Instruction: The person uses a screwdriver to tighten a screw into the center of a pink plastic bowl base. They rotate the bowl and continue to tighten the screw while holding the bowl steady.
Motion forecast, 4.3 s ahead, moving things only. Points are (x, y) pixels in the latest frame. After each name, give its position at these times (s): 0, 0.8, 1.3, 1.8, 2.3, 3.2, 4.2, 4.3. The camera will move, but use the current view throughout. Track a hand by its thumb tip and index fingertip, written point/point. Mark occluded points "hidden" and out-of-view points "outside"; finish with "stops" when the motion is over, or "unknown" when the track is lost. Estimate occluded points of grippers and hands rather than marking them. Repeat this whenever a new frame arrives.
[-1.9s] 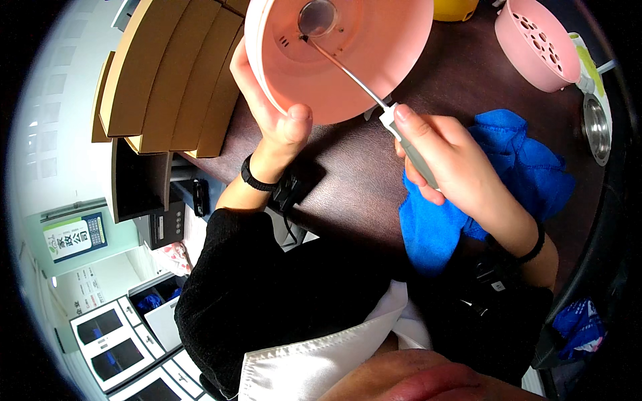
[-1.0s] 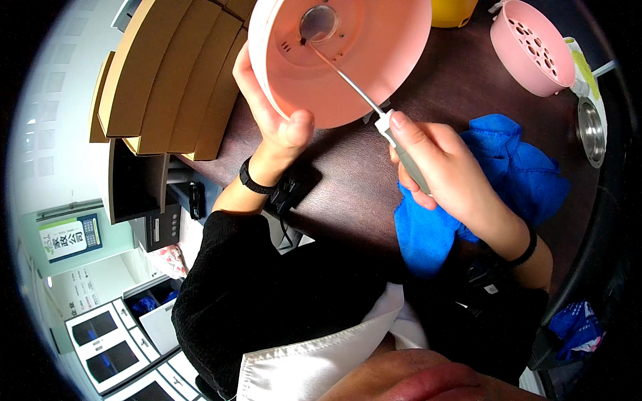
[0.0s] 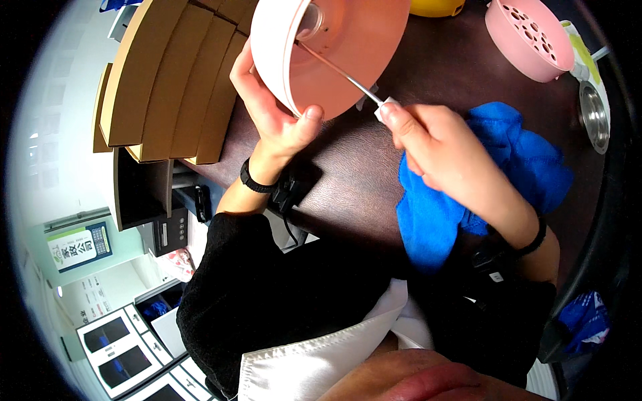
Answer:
pink plastic bowl base: (327, 48) (353, 64) (326, 49) (330, 50) (331, 55) (317, 44) (323, 45) (324, 45)
gray and white screwdriver: (382, 105) (413, 86) (398, 86) (385, 98) (389, 99) (375, 89) (374, 97) (373, 96)
left hand: (320, 107)/(245, 46) (319, 115)/(273, 35) (257, 89)/(251, 47) (264, 91)/(256, 45) (314, 107)/(256, 39) (266, 83)/(248, 41) (279, 91)/(248, 44) (280, 90)/(248, 44)
right hand: (384, 108)/(407, 148) (424, 109)/(452, 90) (410, 86)/(428, 128) (391, 93)/(420, 144) (392, 108)/(421, 128) (384, 86)/(406, 143) (381, 99)/(410, 151) (381, 100)/(409, 151)

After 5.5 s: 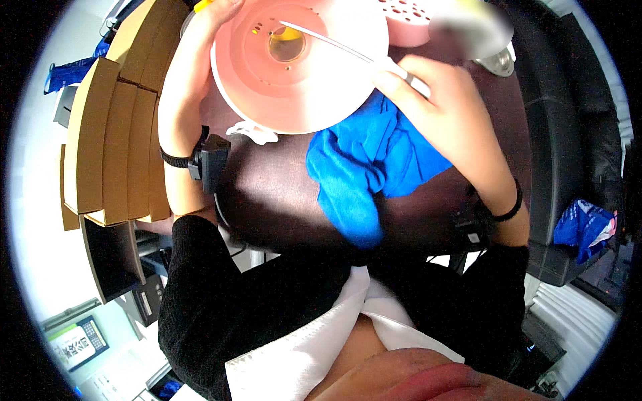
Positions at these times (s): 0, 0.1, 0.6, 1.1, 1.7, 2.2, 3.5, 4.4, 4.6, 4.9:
pink plastic bowl base: (299, 58) (307, 37) outside outside outside outside (317, 16) (346, 56) stops
gray and white screwdriver: (380, 64) (384, 60) (353, 45) (351, 49) (363, 41) (375, 31) (481, 85) (394, 101) (390, 103) (390, 103)
left hand: outside/(257, 2) outside outside outside (305, 38)/outside (298, 30)/outside outside (314, 10)/(315, 4) (320, 9)/(323, 4) (325, 7)/(335, 3)
right hand: (379, 82)/(399, 92) (392, 64)/(401, 102) (366, 44)/(363, 86) (363, 49)/(363, 90) (364, 52)/(382, 73) (386, 31)/(385, 74) (474, 96)/(471, 107) (396, 113)/(412, 120) (392, 116)/(404, 121) (393, 115)/(403, 120)

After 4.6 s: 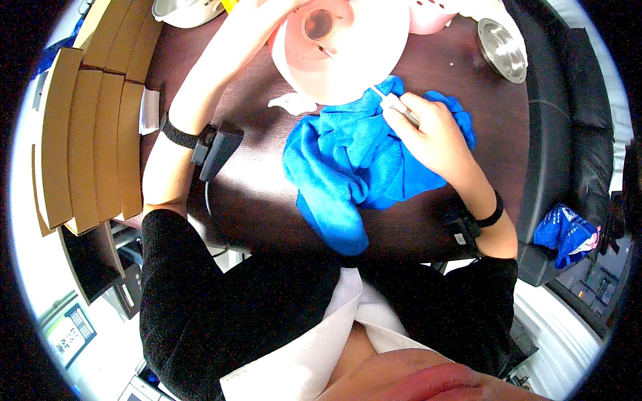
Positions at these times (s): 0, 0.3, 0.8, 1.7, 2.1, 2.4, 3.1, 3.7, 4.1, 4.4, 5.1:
gray and white screwdriver: (386, 98) (385, 98) (385, 97) (381, 102) (394, 83) (394, 81) (399, 62) (393, 97) stops
right hand: (387, 114)/(400, 119) (388, 112)/(399, 117) (385, 111)/(396, 116) (381, 115)/(396, 125) (398, 96)/(416, 91) (397, 87)/(414, 97) (406, 71)/(424, 67) (401, 94)/(397, 119) stops

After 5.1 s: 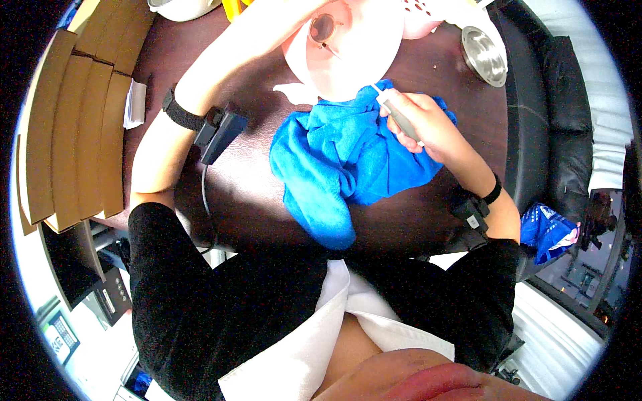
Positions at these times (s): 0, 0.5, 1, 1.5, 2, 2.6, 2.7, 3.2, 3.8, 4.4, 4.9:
pink plastic bowl base: (343, 42) (357, 25) (360, 29) (355, 29) (346, 27) (351, 27) (354, 29) (352, 31) (352, 34) (356, 36) (360, 35)
gray and white screwdriver: (381, 94) (387, 89) (390, 84) (394, 66) (383, 69) (390, 68) (391, 71) (389, 80) (385, 85) (398, 71) (400, 80)
left hand: outside outside outside outside outside outside outside outside (314, 9)/outside (335, 20)/outside (333, 15)/outside
right hand: (390, 91)/(385, 116) (399, 87)/(389, 112) (398, 84)/(391, 107) (393, 73)/(408, 85) (383, 69)/(389, 94) (390, 70)/(401, 88) (393, 68)/(397, 97) (398, 75)/(393, 105) (393, 77)/(388, 110) (394, 81)/(416, 83) (408, 72)/(404, 106)

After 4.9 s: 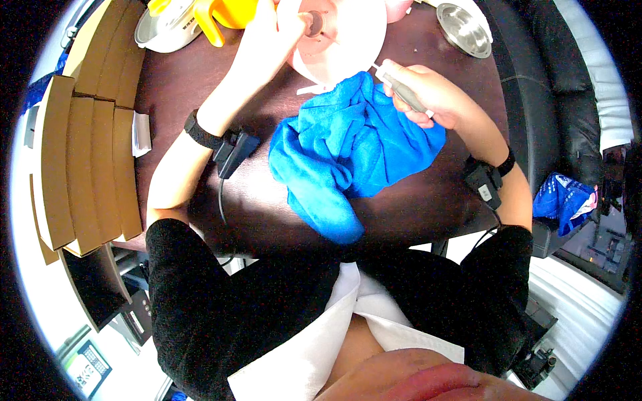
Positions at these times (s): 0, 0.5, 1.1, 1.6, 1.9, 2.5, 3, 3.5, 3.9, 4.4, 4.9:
gray and white screwdriver: (379, 69) (376, 80) (379, 85) (375, 85) (375, 84) (376, 76) (379, 59) (369, 84) (371, 85) (374, 78) (378, 81)
right hand: (384, 60)/(389, 94) (382, 70)/(384, 104) (387, 75)/(387, 108) (384, 73)/(383, 109) (384, 72)/(384, 108) (376, 67)/(389, 101) (374, 69)/(401, 63) (378, 75)/(378, 109) (380, 75)/(380, 109) (377, 76)/(390, 105) (380, 81)/(394, 104)

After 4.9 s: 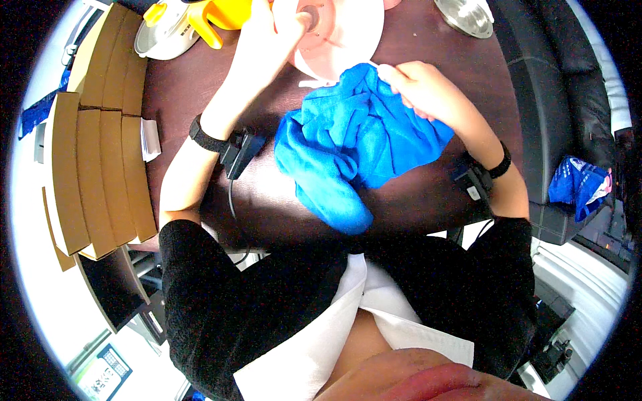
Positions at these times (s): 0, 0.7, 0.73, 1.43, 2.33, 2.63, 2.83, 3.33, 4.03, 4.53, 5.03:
pink plastic bowl base: (331, 32) (329, 30) (329, 31) (323, 27) (313, 16) (300, 3) (303, 4) (307, 4) (316, 7) (317, 6) (309, 9)
gray and white screwdriver: (380, 68) (374, 71) (374, 71) (372, 69) (387, 56) (383, 57) (386, 58) (384, 60) (387, 55) (394, 48) (381, 60)
left hand: (296, 13)/outside (287, 16)/(280, 1) (287, 14)/(280, 2) (290, 31)/outside (270, 29)/outside (228, 13)/outside (230, 13)/outside (240, 13)/outside (293, 54)/outside (275, 28)/outside (254, 11)/outside
right hand: (382, 67)/(399, 91) (381, 61)/(385, 98) (380, 61)/(385, 98) (382, 58)/(382, 97) (386, 63)/(402, 75) (391, 47)/(390, 89) (392, 50)/(393, 90) (392, 53)/(392, 95) (387, 61)/(397, 82) (394, 53)/(407, 66) (383, 56)/(387, 96)

